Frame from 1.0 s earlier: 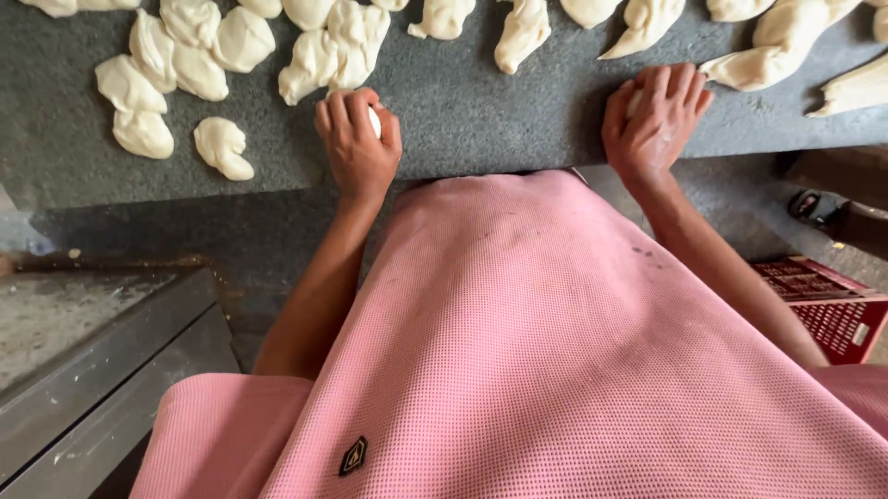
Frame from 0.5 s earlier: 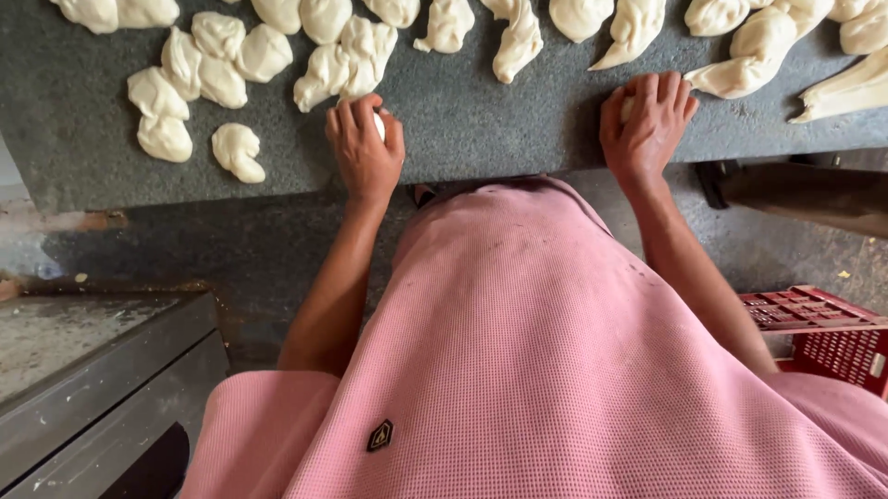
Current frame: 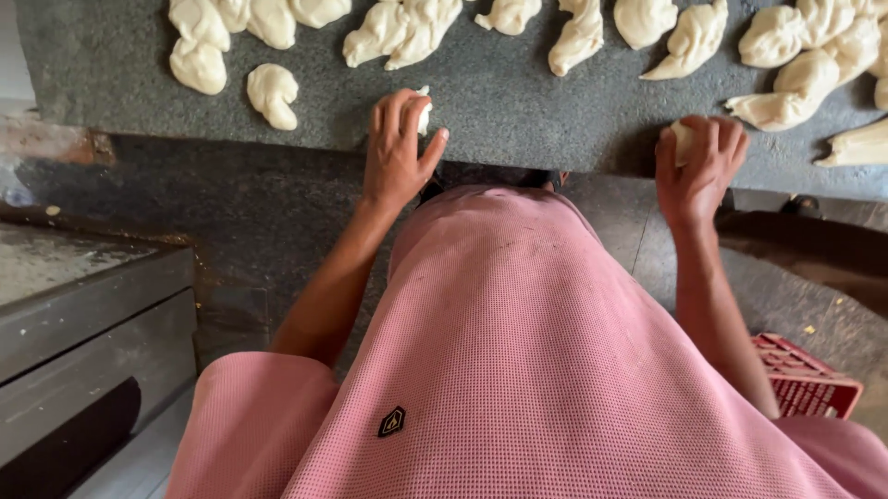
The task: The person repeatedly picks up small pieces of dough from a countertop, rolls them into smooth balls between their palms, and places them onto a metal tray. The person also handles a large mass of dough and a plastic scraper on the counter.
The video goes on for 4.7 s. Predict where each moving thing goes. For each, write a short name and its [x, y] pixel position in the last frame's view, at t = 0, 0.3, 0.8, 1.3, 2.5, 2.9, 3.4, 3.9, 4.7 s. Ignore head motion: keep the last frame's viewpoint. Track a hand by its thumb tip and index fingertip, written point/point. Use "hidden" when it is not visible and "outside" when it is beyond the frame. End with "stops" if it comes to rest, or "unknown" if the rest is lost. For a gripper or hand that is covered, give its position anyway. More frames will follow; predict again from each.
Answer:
small white dough ball: [415, 115] [425, 133] [454, 116] [470, 113] [510, 132] stops
small white dough ball: [685, 141] [607, 130] [669, 140] [670, 153] [810, 183] [824, 202] [821, 200] [821, 205] [620, 191]
left hand: [453, 124]/[437, 95] [468, 122]/[452, 112] [493, 94]/[487, 92] [506, 104]/[494, 101] [523, 123]/[530, 113] [524, 119]/[530, 106] [525, 118]/[531, 99] [527, 120]/[531, 101] [525, 121]/[526, 108]
right hand: [672, 138]/[685, 130] [580, 110]/[607, 104] [647, 145]/[667, 134] [644, 137]/[660, 132] [848, 165]/[847, 148] [814, 192]/[837, 188] [814, 190]/[829, 191] [809, 193]/[824, 200] [623, 167]/[608, 167]

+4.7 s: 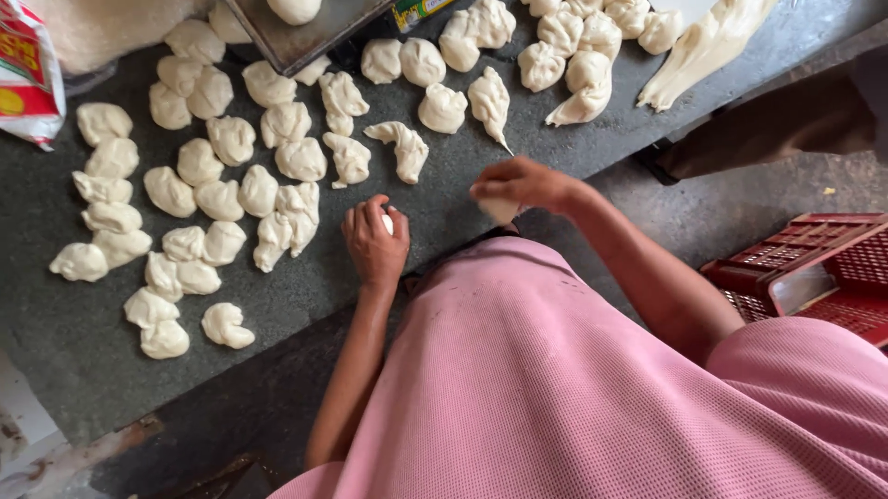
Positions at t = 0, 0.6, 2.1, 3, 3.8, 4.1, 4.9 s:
small white dough ball: [382, 223] [306, 275] [267, 270] [284, 272] [250, 311] [256, 321] [256, 321]
small white dough ball: [498, 205] [591, 156] [471, 195] [427, 210] [445, 205] [427, 202] [381, 192]
left hand: [392, 206]/[385, 198] [342, 240]/[337, 241] [343, 225]/[336, 227] [364, 219]/[359, 223] [361, 213]/[343, 205] [410, 211]/[392, 185] [381, 204]/[380, 201]
right hand: [480, 191]/[478, 193] [573, 148]/[575, 140] [443, 194]/[440, 190] [407, 215]/[413, 212] [471, 221]/[450, 187] [433, 205]/[423, 192] [430, 186]/[421, 171]

